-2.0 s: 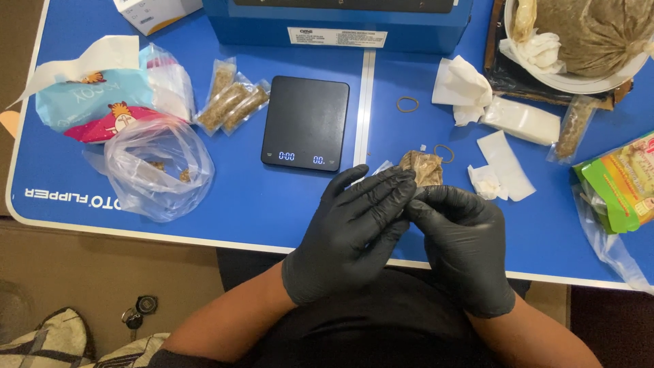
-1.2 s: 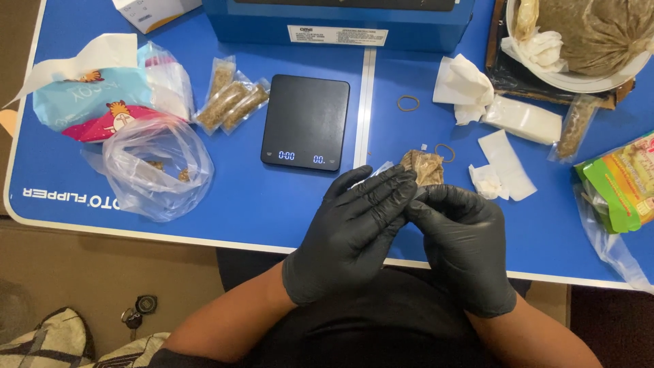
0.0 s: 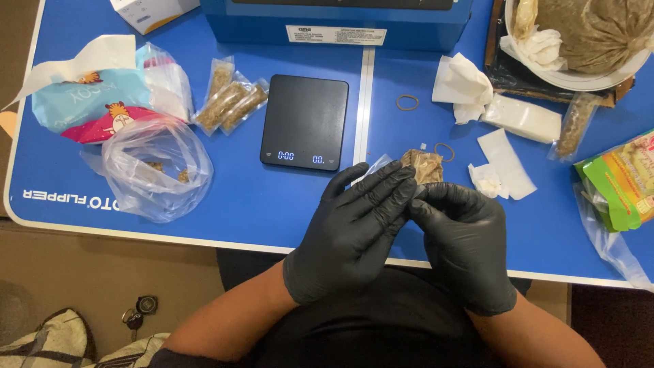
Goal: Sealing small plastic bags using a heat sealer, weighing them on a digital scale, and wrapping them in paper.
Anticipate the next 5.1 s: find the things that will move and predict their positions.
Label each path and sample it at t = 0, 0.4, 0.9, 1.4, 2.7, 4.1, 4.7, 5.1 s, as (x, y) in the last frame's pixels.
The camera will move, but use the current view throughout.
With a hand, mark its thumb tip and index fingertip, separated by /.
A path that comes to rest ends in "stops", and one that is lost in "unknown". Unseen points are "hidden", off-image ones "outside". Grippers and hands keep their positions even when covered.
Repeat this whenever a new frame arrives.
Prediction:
small empty clear plastic bag: (380, 167) (380, 166) (379, 163) (406, 167) (380, 174) (382, 198) (394, 207) (389, 210)
left hand: (398, 217)/(416, 189) (402, 218)/(418, 188) (402, 216)/(408, 185) (392, 208)/(393, 198) (387, 212)/(391, 196) (351, 191)/(343, 192) (389, 207)/(391, 179) (393, 210)/(394, 183)
right hand: (411, 204)/(417, 192) (410, 203)/(419, 192) (409, 202)/(414, 194) (405, 205)/(402, 202) (405, 202)/(400, 196) (408, 205)/(412, 212) (400, 209)/(403, 215) (391, 209)/(395, 215)

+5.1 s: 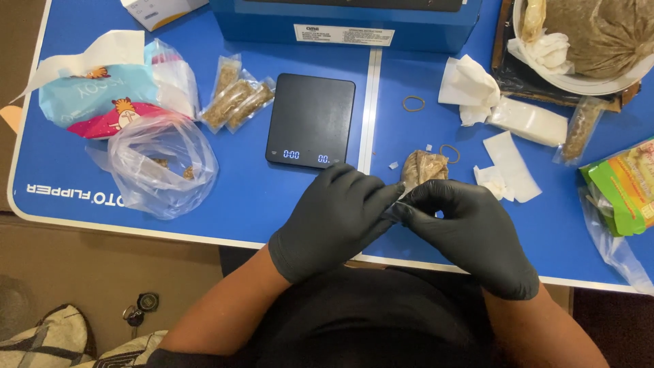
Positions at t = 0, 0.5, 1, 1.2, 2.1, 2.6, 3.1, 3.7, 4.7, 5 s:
small empty clear plastic bag: (394, 210) (383, 200) (385, 206) (388, 209) (393, 211) (394, 212) (394, 213) (393, 210) (392, 207) (401, 196)
left hand: (399, 210)/(401, 183) (391, 205)/(389, 168) (397, 213)/(395, 171) (399, 218)/(401, 175) (401, 219)/(403, 178) (402, 218)/(403, 178) (402, 216)/(405, 177) (397, 205)/(401, 172) (397, 193)/(395, 169) (419, 218)/(402, 162)
right hand: (397, 209)/(401, 215) (403, 211)/(399, 200) (414, 199)/(403, 194) (411, 205)/(406, 204) (413, 206)/(410, 205) (411, 206)/(409, 207) (411, 207)/(410, 203) (409, 205)/(403, 196) (401, 213)/(396, 206) (415, 193)/(406, 188)

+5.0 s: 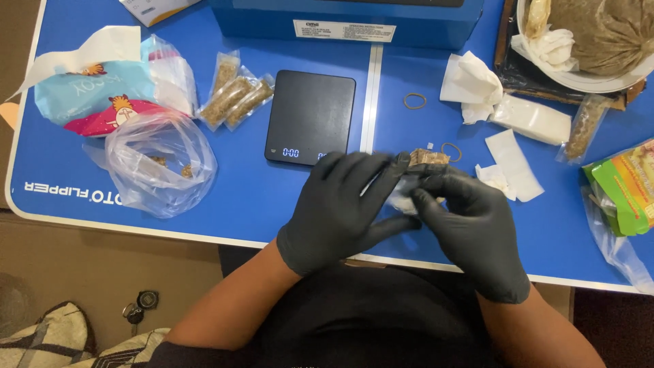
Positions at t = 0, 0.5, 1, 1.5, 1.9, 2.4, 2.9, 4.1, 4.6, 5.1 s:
small empty clear plastic bag: (402, 196) (404, 141) (403, 142) (406, 139) (403, 142) (404, 142) (403, 142) (405, 142) (414, 143) (403, 147)
left hand: (419, 219)/(402, 162) (401, 203)/(405, 172) (398, 200)/(408, 175) (401, 199)/(410, 176) (404, 199)/(410, 176) (405, 201)/(413, 174) (406, 200)/(415, 174) (409, 206)/(420, 177) (414, 208)/(419, 180) (412, 199)/(417, 178)
right hand: (416, 193)/(406, 188) (413, 193)/(412, 182) (413, 192)/(415, 176) (416, 188)/(416, 172) (417, 191)/(420, 175) (417, 194)/(421, 181) (418, 192)/(421, 179) (423, 189)/(430, 174) (423, 189)/(428, 174) (425, 192)/(418, 179)

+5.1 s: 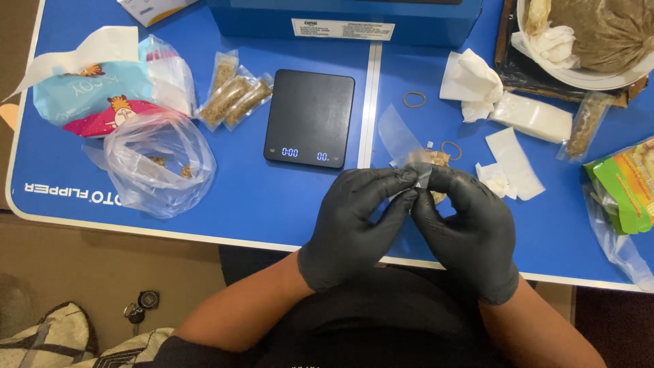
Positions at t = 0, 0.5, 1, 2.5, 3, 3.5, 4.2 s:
small empty clear plastic bag: (403, 145) (399, 157) (374, 166) (390, 178) (391, 189) (393, 183) (387, 173)
left hand: (412, 197)/(416, 176) (403, 187)/(395, 183) (395, 189)/(400, 183) (383, 171)/(376, 153) (391, 177)/(386, 175) (363, 166)/(359, 163) (335, 153)/(337, 154)
right hand: (425, 191)/(418, 178) (417, 191)/(415, 183) (405, 195)/(403, 176) (411, 185)/(413, 184) (405, 192)/(403, 182) (418, 189)/(423, 190) (429, 180)/(437, 188)

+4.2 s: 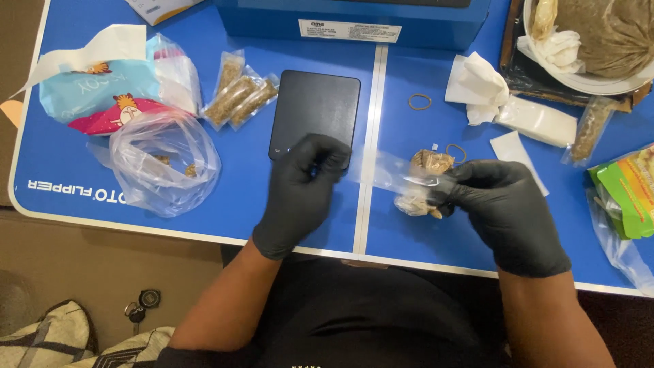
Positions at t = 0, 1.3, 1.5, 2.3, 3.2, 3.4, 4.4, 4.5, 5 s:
small empty clear plastic bag: (393, 175) (409, 202) (405, 201) (401, 190) (403, 202) (404, 194) (364, 147) (349, 147) (330, 145)
left hand: (343, 154)/(344, 155) (412, 201)/(410, 174) (412, 203)/(407, 178) (406, 197)/(399, 163) (406, 210)/(401, 190) (411, 209)/(391, 197) (364, 148)/(366, 116) (342, 129)/(372, 118) (322, 117)/(351, 132)
right hand: (435, 182)/(443, 190) (410, 199)/(415, 197) (405, 199)/(410, 202) (475, 190)/(458, 155) (441, 218)/(429, 161) (442, 220)/(427, 163) (505, 175)/(446, 112) (479, 179)/(425, 115) (439, 191)/(397, 120)

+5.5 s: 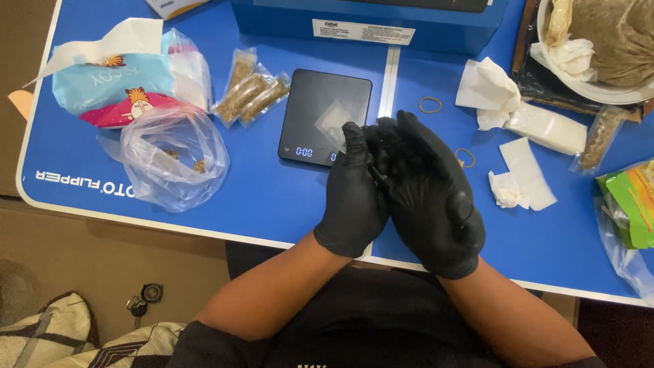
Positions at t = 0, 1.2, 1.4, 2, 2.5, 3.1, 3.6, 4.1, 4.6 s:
small empty clear plastic bag: (343, 133) (381, 139) (387, 138) (382, 156) (384, 160) (408, 190) (403, 192) (395, 186) (387, 181)
left hand: (351, 120)/(384, 130) (400, 154)/(410, 167) (403, 154)/(411, 166) (357, 135)/(377, 145) (354, 143)/(371, 137) (396, 200)/(394, 188) (405, 210)/(398, 179) (404, 202)/(399, 167) (397, 200)/(392, 162)
right hand: (451, 189)/(407, 119) (501, 176)/(442, 112) (502, 181)/(442, 116) (511, 164)/(435, 122) (528, 151)/(434, 117) (519, 181)/(416, 134) (499, 189)/(414, 137) (529, 185)/(440, 131) (499, 174)/(493, 154)

